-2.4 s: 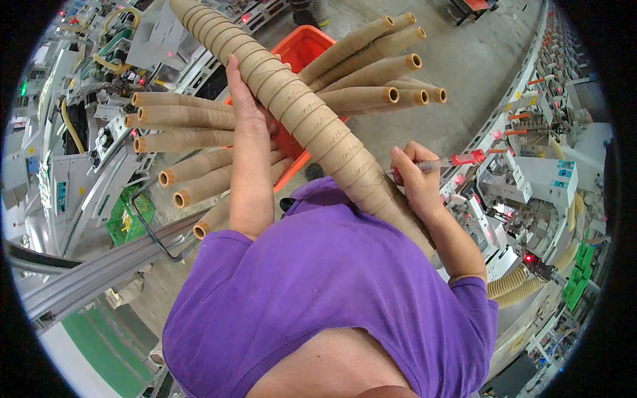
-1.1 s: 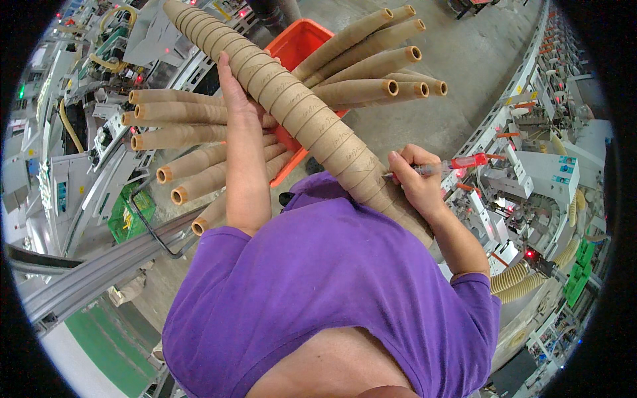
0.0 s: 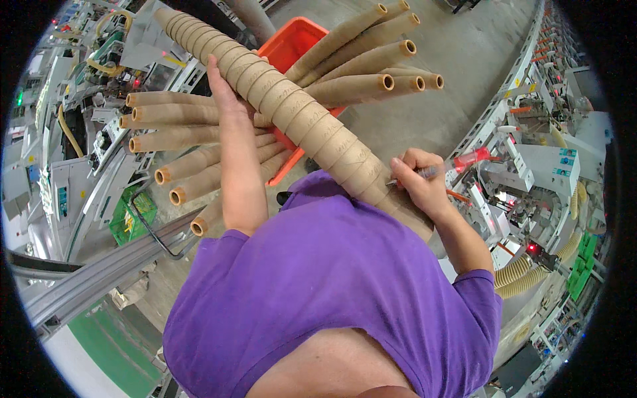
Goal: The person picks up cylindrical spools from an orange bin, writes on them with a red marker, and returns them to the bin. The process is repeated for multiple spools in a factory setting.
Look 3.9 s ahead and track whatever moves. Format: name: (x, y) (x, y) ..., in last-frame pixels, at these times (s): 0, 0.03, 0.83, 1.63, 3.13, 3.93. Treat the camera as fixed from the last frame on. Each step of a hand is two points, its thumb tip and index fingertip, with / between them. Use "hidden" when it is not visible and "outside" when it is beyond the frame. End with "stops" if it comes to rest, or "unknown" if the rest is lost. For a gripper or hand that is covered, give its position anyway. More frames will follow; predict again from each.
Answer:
long stack of brown cardboard cones: (291, 109) (291, 110) (341, 110) (370, 111) (290, 97) (292, 97)
clear marker pen: (436, 170) (436, 172) (478, 241) hidden (429, 158) (430, 146)
left hand: (208, 57)/(246, 51) (207, 57)/(246, 51) (307, 7)/(341, 21) (387, 2)/(412, 29) (206, 50)/(240, 42) (209, 44)/(243, 36)
right hand: (391, 158)/(407, 176) (392, 160)/(406, 179) (478, 242)/(473, 235) (429, 302)/(428, 293) (382, 151)/(401, 167) (386, 141)/(403, 157)

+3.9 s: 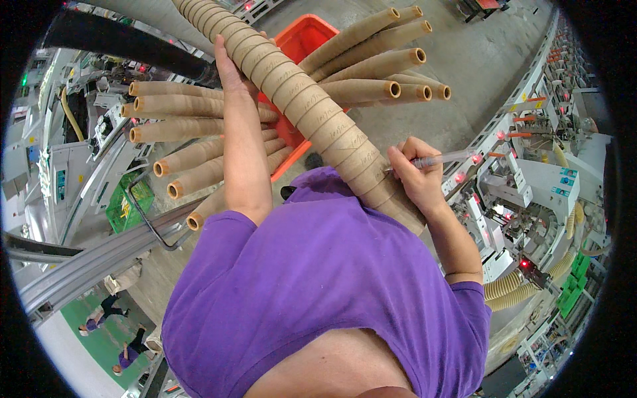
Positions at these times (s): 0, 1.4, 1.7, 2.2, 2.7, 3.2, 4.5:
long stack of brown cardboard cones: (297, 98) (293, 106) (292, 106) (293, 108) stops
clear marker pen: (432, 160) (438, 173) (436, 173) (439, 171) (442, 199) (444, 195) (450, 207)
left hand: (216, 38)/(251, 32) (206, 48)/(245, 40) (207, 49)/(245, 40) (208, 50)/(244, 43) (215, 48)/(245, 43) stops
right hand: (388, 152)/(403, 169) (398, 163)/(414, 181) (397, 166)/(412, 183) (402, 162)/(416, 180) (400, 191)/(416, 203) (403, 187)/(416, 201) (411, 199)/(425, 212)

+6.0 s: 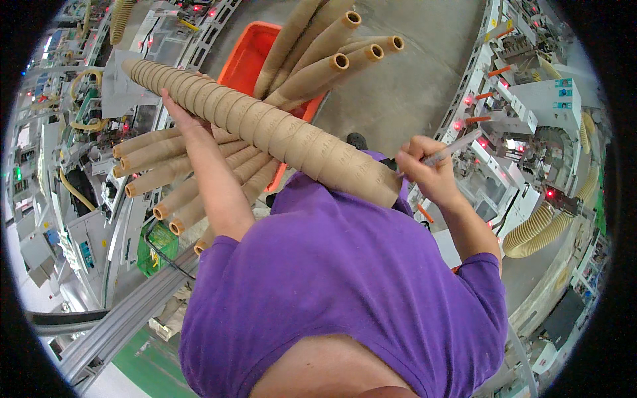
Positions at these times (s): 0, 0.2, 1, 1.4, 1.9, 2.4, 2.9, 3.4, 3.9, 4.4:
long stack of brown cardboard cones: (249, 119) (248, 119) (248, 119) (247, 121) (244, 119) (139, 170) (200, 160) (181, 154) (185, 150) (185, 150)
long stack of brown cardboard cones: (296, 87) (296, 87) (296, 87) (296, 87) (296, 87) (296, 87) (296, 87) (296, 87) (291, 96) (275, 177)
clear marker pen: (440, 155) (440, 165) (439, 160) (438, 158) (447, 169) (271, 147) (271, 133) (266, 139) (335, 103) (295, 153)
left hand: (163, 91)/(187, 74) (165, 91)/(187, 72) (163, 91)/(191, 74) (163, 92)/(188, 73) (158, 95)/(185, 77) (156, 165)/(148, 168) (243, 140)/(237, 153) (224, 140)/(231, 145) (287, 100)/(309, 96) (282, 196)/(289, 197)
right hand: (395, 156)/(416, 168) (393, 170)/(413, 178) (394, 165)/(415, 172) (395, 161)/(418, 172) (408, 145)/(413, 157) (253, 146)/(249, 156) (259, 135)/(260, 141) (257, 138)/(259, 139) (320, 97)/(323, 89) (271, 158)/(282, 151)

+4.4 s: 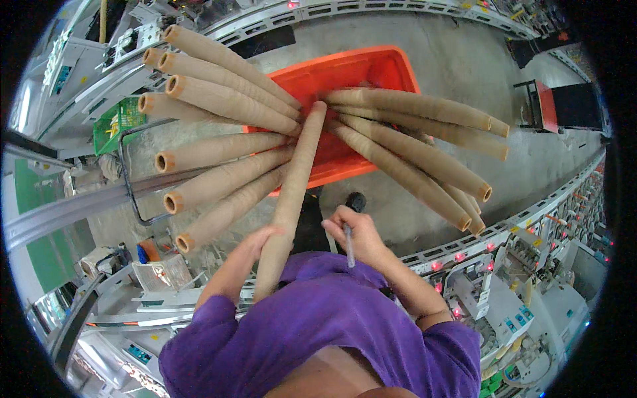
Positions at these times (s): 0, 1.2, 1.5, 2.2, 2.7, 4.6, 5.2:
long stack of brown cardboard cones: (291, 201) (412, 204) (420, 236) (423, 234) (422, 242) hidden (421, 248)
clear marker pen: (348, 244) (425, 314) (490, 272) (499, 273) (497, 284) (482, 309) (488, 302)
left hand: (286, 230)/(286, 227) (390, 145)/(450, 186) (401, 207)/(441, 243) (396, 228)/(442, 238) (395, 239)/(443, 246) unknown
right hand: (325, 225)/(337, 227) (416, 287)/(419, 284) (475, 238)/(469, 229) (489, 202)/(477, 241) (494, 221)/(478, 255) (481, 252)/(464, 279) (492, 250)/(473, 277)

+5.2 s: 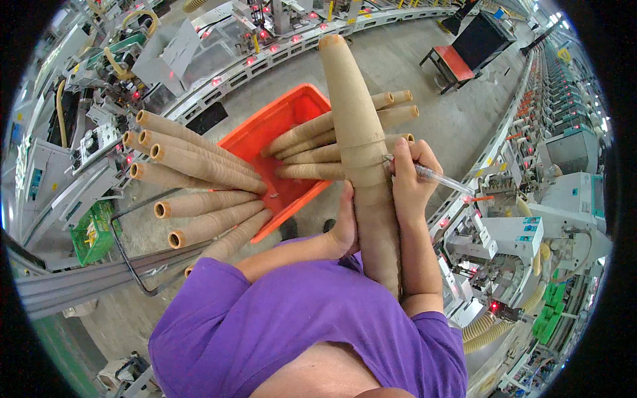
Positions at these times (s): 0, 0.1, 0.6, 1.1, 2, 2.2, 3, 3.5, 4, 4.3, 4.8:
clear marker pen: (431, 175) (431, 174) (435, 171) (427, 192) (431, 185) (433, 187) (425, 211) (431, 204) (433, 197) (435, 193) (424, 223)
right hand: (400, 141)/(404, 167) (397, 141)/(402, 166) (404, 139)/(406, 164) (391, 158)/(398, 181) (403, 154)/(406, 179) (401, 154)/(406, 179) (391, 178)/(397, 198) (402, 171)/(406, 193) (404, 168)/(407, 191) (407, 166)/(409, 188) (392, 192)/(402, 212)

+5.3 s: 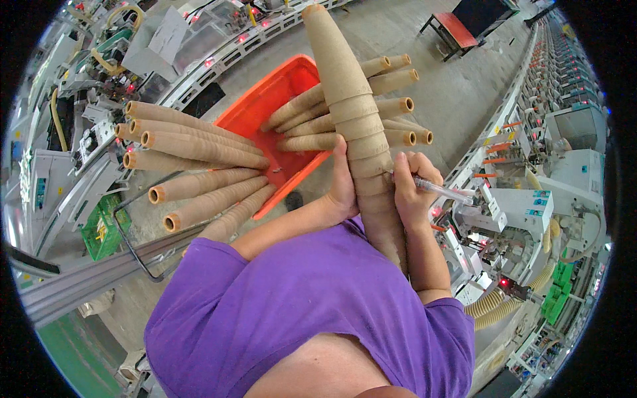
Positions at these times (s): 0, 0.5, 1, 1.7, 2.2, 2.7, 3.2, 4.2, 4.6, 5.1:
long stack of brown cardboard cones: (368, 159) (366, 159) (366, 165) (369, 168) (370, 167) (367, 168) (366, 171) (364, 174) (357, 152) (349, 134)
clear marker pen: (430, 187) (431, 181) (425, 198) (426, 203) (432, 196) (424, 208) (423, 209) (429, 200) (409, 173) (417, 173)
left hand: (331, 135)/(387, 142) (329, 135)/(385, 143) (325, 134)/(383, 148) (329, 136)/(383, 153) (329, 133)/(382, 148) (325, 131)/(377, 145) (325, 132)/(375, 145) (323, 133)/(371, 145) (313, 113)/(373, 124) (318, 120)/(370, 126)
right hand: (398, 153)/(407, 176) (401, 150)/(408, 174) (393, 167)/(401, 187) (400, 171)/(408, 195) (404, 167)/(409, 188) (395, 177)/(403, 198) (395, 179)/(404, 201) (404, 173)/(408, 193) (413, 154)/(409, 169) (373, 143)/(386, 163)

